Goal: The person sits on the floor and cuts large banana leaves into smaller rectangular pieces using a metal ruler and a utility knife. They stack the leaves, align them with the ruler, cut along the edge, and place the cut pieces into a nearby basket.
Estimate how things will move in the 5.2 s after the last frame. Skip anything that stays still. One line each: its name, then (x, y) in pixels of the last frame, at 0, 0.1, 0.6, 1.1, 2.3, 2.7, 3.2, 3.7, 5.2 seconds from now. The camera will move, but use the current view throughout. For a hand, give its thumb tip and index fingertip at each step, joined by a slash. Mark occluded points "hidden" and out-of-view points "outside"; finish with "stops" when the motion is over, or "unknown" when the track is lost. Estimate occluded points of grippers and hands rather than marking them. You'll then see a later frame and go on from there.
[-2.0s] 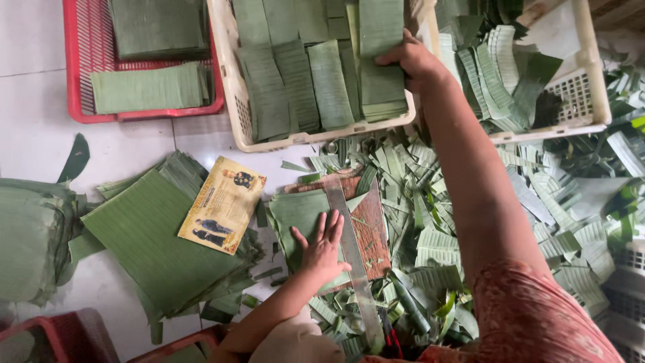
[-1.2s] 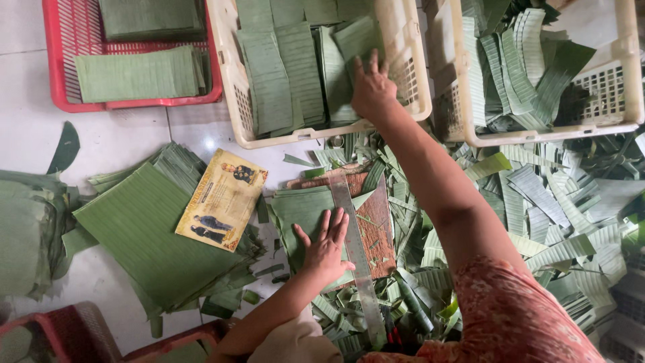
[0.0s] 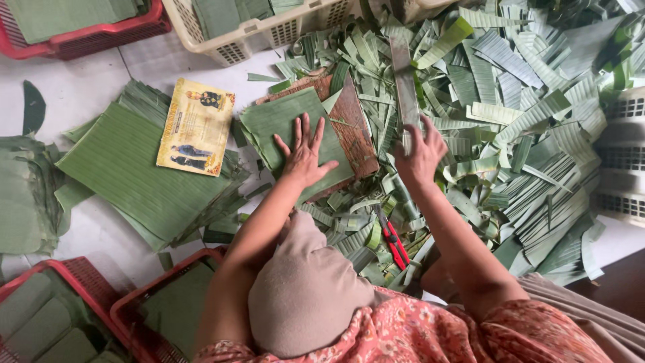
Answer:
metal ruler: (407, 101) (406, 112) (406, 112) (406, 112) (406, 112) (406, 112) (406, 112) (409, 122) (337, 162)
thick stack of banana leaf sheets: (296, 143) (296, 143) (296, 143) (290, 141) (287, 142) (293, 147) (321, 133) (327, 132) (327, 132)
left hand: (336, 166)/(319, 119) (335, 158)/(319, 118) (330, 155)/(318, 125) (317, 156)/(296, 127) (308, 158)/(291, 130) (311, 156)/(294, 128) (319, 157)/(312, 132) (319, 153)/(313, 126) (329, 166)/(314, 115)
right hand: (400, 146)/(406, 127) (372, 127)/(367, 109) (416, 86)/(432, 62) (315, 144)/(337, 136) (311, 150)/(327, 133) (320, 143)/(325, 133) (353, 122)/(359, 114) (405, 165)/(426, 154) (369, 204)/(377, 204)

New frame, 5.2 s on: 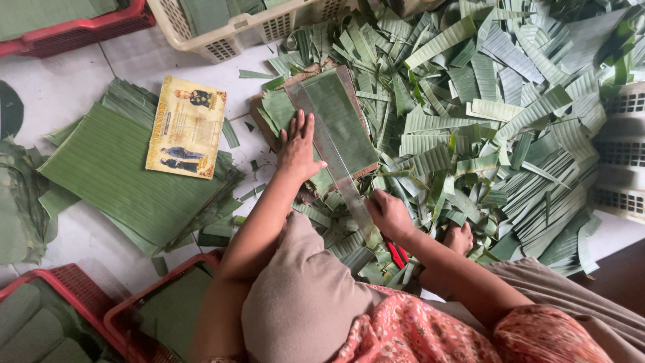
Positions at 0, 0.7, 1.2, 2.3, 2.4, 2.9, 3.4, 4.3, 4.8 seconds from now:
red utility knife: (395, 250) (398, 259) (400, 264) (424, 168) (425, 168) (433, 166) (424, 135) (373, 169) (367, 192)
right hand: (366, 203)/(375, 202) (385, 250)/(365, 236) (386, 236)/(392, 213) (415, 158)/(441, 136) (417, 156)/(439, 137) (427, 161)/(444, 146) (422, 132)/(423, 129) (352, 176)/(367, 175) (353, 194)/(363, 193)

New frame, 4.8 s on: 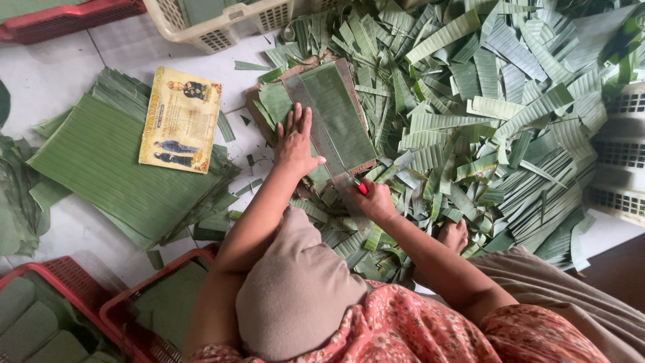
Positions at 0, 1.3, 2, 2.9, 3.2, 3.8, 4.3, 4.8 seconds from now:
red utility knife: (363, 190) (389, 153) (388, 148) (395, 145) (395, 143) (470, 93) (343, 114) (322, 107)
right hand: (349, 189)/(359, 188) (362, 150)/(372, 147) (363, 146)/(374, 147) (377, 126)/(384, 147) (379, 124)/(384, 147) (479, 75)/(475, 63) (343, 125)/(352, 121) (321, 124)/(330, 115)

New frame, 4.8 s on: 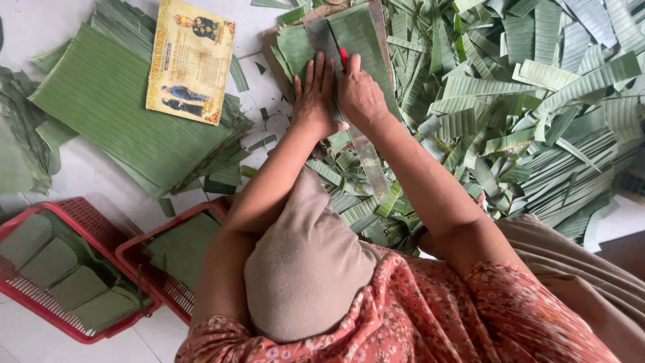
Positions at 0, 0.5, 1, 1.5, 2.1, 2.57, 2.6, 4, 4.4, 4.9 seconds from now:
red utility knife: (344, 57) (338, 49) (361, 112) (381, 163) (344, 50) (339, 51) (342, 56) (356, 90) (457, 95) (466, 84)
thick stack of banana leaf sheets: (351, 61) (351, 61) (351, 61) (351, 61) (351, 61) (351, 61) (351, 61) (351, 61) (351, 61) (366, 71)
right hand: (341, 78)/(352, 68) (331, 63)/(346, 59) (358, 128)/(369, 121) (380, 178)/(389, 173) (340, 70)/(352, 62) (336, 71)/(350, 65) (337, 74)/(350, 67) (353, 104)/(365, 98) (445, 108)/(460, 107) (359, 63)/(387, 43)

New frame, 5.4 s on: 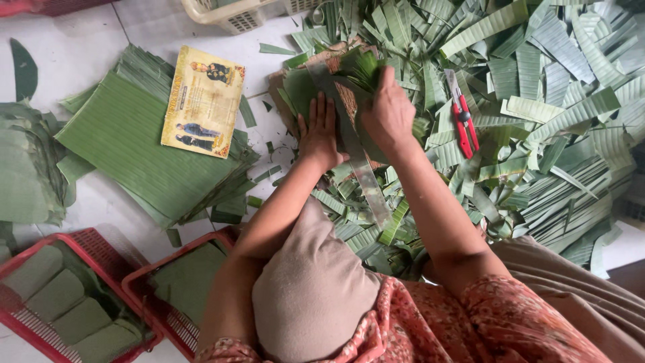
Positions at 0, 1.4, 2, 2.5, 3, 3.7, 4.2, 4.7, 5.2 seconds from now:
metal ruler: (352, 146) (352, 146) (350, 136) (402, 109) (403, 119) stops
thick stack of banana leaf sheets: (371, 101) (328, 128) (264, 160) (250, 156) (248, 156) (261, 161) (303, 152) (338, 137) (331, 122)
stack of ragged banana leaf offcuts: (301, 96) (301, 96) (301, 96) (301, 96) (311, 115) (316, 114) (522, 112) (573, 127) (573, 127)
left hand: (347, 159)/(326, 98) (311, 127)/(319, 114) (255, 119)/(300, 107) (240, 117)/(281, 102) (239, 127)/(280, 100) (265, 137)/(314, 160) (289, 126)/(325, 140) (327, 133)/(327, 132) (331, 131)/(314, 81)
right hand: (364, 97)/(384, 75) (317, 122)/(331, 81) (347, 189)/(371, 152) (403, 159)/(420, 138) (319, 135)/(349, 95) (319, 129)/(342, 96) (466, 109)/(524, 73) (332, 149)/(350, 113) (356, 137)/(348, 113)

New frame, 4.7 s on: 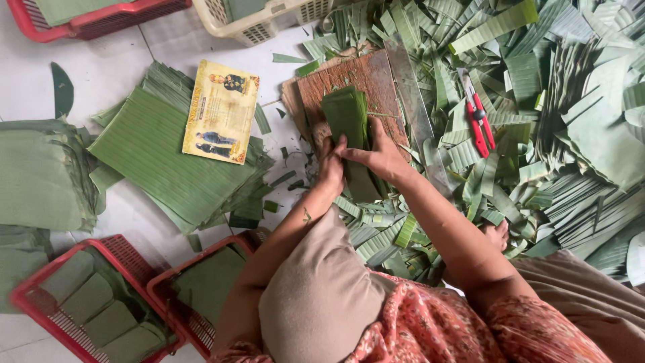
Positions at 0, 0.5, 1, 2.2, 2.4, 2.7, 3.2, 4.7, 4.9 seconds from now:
thick stack of banana leaf sheets: (353, 141) (345, 126) (354, 135) (351, 127) (346, 127) (349, 128) (351, 128) stops
left hand: (342, 138)/(342, 137) (346, 135)/(328, 86) (335, 131)/(338, 125) (331, 107)/(337, 88) (353, 132)/(349, 110) (345, 130)/(332, 104) (297, 121)/(307, 116) (372, 162)/(376, 151) (373, 161)/(377, 150)
right hand: (348, 153)/(364, 116) (371, 140)/(362, 116) (390, 148)/(378, 120) (358, 167)/(369, 148) (357, 165)/(369, 146) (382, 160)/(399, 145) (375, 125)/(379, 113) (343, 92)/(325, 69) (344, 96)/(330, 72)

